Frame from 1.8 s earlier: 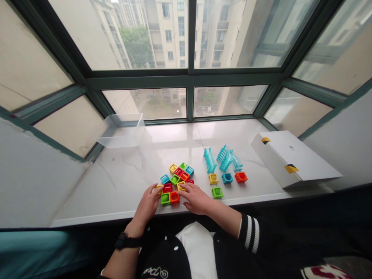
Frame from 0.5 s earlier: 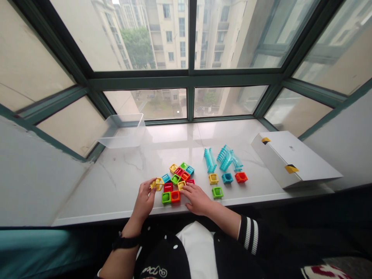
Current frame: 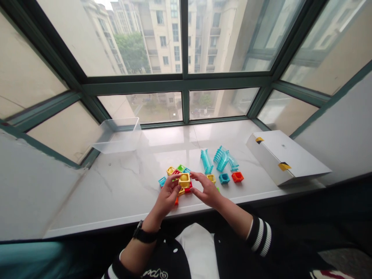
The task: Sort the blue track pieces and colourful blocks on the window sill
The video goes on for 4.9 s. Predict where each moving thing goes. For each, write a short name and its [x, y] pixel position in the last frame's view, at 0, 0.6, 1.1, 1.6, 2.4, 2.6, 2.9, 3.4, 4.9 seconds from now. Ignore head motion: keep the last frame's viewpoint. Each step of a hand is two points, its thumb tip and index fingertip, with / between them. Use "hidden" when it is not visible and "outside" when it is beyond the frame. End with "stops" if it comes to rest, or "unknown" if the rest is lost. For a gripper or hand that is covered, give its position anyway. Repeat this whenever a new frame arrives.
yellow cube block: [184, 181] [198, 184] [198, 186] [213, 179] stops
left hand: [181, 186]/[181, 176] [194, 191]/[194, 178] [197, 192]/[199, 179] [207, 186]/[207, 175] [209, 183]/[207, 176] [209, 184]/[208, 177] [208, 184]/[208, 176] [208, 184]/[208, 176] [182, 176]/[184, 172]
right hand: [191, 189]/[190, 172] [203, 189]/[200, 177] [203, 191]/[201, 179] [219, 183]/[216, 174] [217, 180]/[214, 171] [216, 180]/[211, 172] [215, 179]/[211, 171] [215, 179]/[210, 171] [217, 178]/[215, 169]

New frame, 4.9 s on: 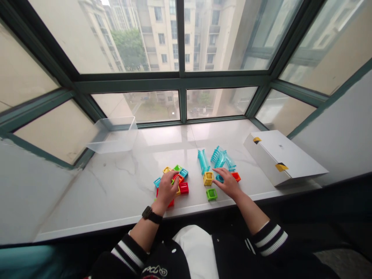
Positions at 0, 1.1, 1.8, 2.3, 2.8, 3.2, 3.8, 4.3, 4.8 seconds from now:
red cube block: [184, 188] [190, 181] [240, 166] [243, 176] [230, 188] [227, 191] [226, 192] stops
left hand: [178, 177]/[180, 173] [176, 186]/[179, 179] stops
right hand: [214, 179]/[212, 169] [194, 185]/[192, 174] [241, 167]/[243, 163] [242, 177]/[239, 172] [233, 192]/[228, 182] [232, 195]/[223, 185] [229, 196]/[222, 185] [216, 180]/[212, 172] [213, 179]/[207, 174]

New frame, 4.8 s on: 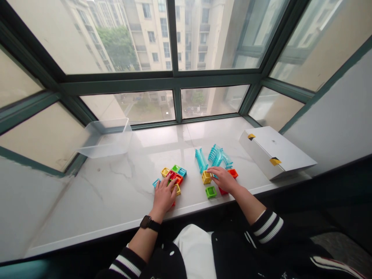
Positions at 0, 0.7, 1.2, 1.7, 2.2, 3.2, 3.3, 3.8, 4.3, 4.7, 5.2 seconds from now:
yellow cube block: [178, 189] [178, 189] [177, 189] [180, 193] [187, 185] [190, 184] [191, 184] [186, 190] [187, 192] [195, 184] [213, 170]
blue cube block: [183, 172] [183, 172] [183, 172] [183, 172] [182, 182] [184, 190] stops
green cube block: [176, 168] [176, 168] [176, 168] [176, 168] [179, 176] [182, 181] stops
yellow cube block: [165, 172] [165, 172] [165, 172] [165, 172] [168, 175] [173, 177] stops
red cube block: [172, 174] [172, 174] [172, 174] [172, 174] [173, 180] [174, 184] stops
orange cube block: [178, 178] [178, 178] [178, 178] [178, 178] [177, 188] [176, 193] stops
left hand: [175, 187]/[177, 180] [175, 186]/[176, 179] [174, 186]/[176, 179] [175, 186]/[176, 180] [174, 186]/[176, 186] [161, 181]/[166, 177] [151, 181]/[155, 176] [186, 198]/[181, 184] [187, 198]/[182, 188] [196, 191]/[191, 182] [207, 181]/[205, 170]
right hand: [212, 177]/[205, 173] [210, 176]/[204, 173] [183, 201]/[175, 192] [185, 197]/[182, 194] [191, 186]/[189, 187] [195, 186]/[194, 188] [196, 187]/[195, 188] [193, 192]/[191, 194] [193, 196]/[189, 182] [200, 189]/[197, 176] [216, 175]/[215, 165]

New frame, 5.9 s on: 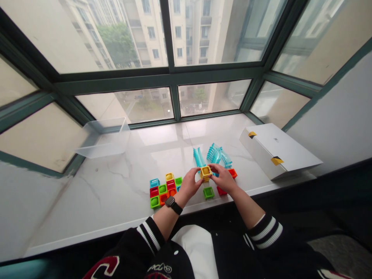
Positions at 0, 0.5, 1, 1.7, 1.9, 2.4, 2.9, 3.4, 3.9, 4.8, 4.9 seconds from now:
left hand: [204, 179]/[202, 169] [204, 179]/[204, 170] [204, 179]/[204, 171] [170, 195]/[167, 180] [170, 201]/[169, 182] [172, 201]/[173, 186] [172, 201]/[173, 188] [172, 201]/[173, 188] [171, 201]/[173, 188] [181, 202]/[179, 186] [182, 201]/[180, 188]
right hand: [209, 174]/[207, 166] [209, 177]/[207, 166] [209, 176]/[207, 166] [218, 175]/[214, 162] [222, 174]/[218, 165] [187, 197]/[179, 191] [188, 198]/[184, 195] [188, 193]/[186, 197] [190, 193]/[187, 195] [189, 195]/[184, 183] [190, 195]/[183, 186]

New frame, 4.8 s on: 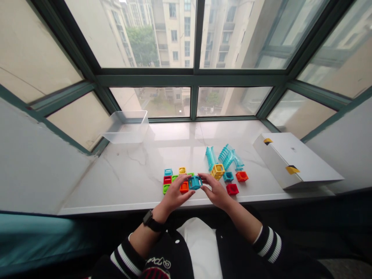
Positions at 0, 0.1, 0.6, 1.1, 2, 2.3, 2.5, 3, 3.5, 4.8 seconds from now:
blue cube block: [195, 183] [196, 184] [195, 182] [200, 178] [242, 173] [236, 173] [233, 173] stops
left hand: [194, 190]/[193, 176] [194, 190]/[194, 179] [193, 181]/[193, 177] [200, 181]/[199, 176] [191, 181]/[192, 173] stops
right hand: [202, 186]/[198, 175] [202, 186]/[197, 176] [201, 186]/[196, 173] [199, 187]/[200, 169] [237, 177]/[246, 165] [232, 177]/[237, 166] [230, 176]/[234, 165] stops

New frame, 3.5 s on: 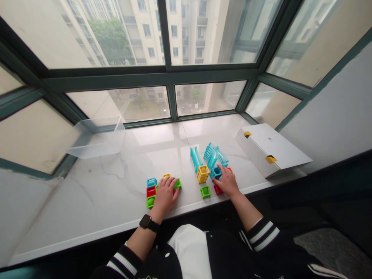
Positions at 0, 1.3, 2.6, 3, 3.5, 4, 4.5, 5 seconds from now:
green cube block: [178, 184] [178, 184] [178, 184] [177, 185] [178, 186] [185, 189] [182, 191] [185, 193]
left hand: [177, 188]/[179, 180] [177, 188]/[180, 180] [172, 189]/[171, 179] [170, 190]/[172, 180] [170, 190]/[172, 180] [170, 188]/[172, 181] [180, 192]/[180, 183] [188, 197]/[185, 186]
right hand: [215, 177]/[217, 166] [215, 177]/[217, 165] [183, 197]/[177, 186] [182, 194]/[178, 187] [181, 193]/[180, 191] [188, 195]/[188, 183] [187, 198]/[184, 184] [187, 198]/[183, 186]

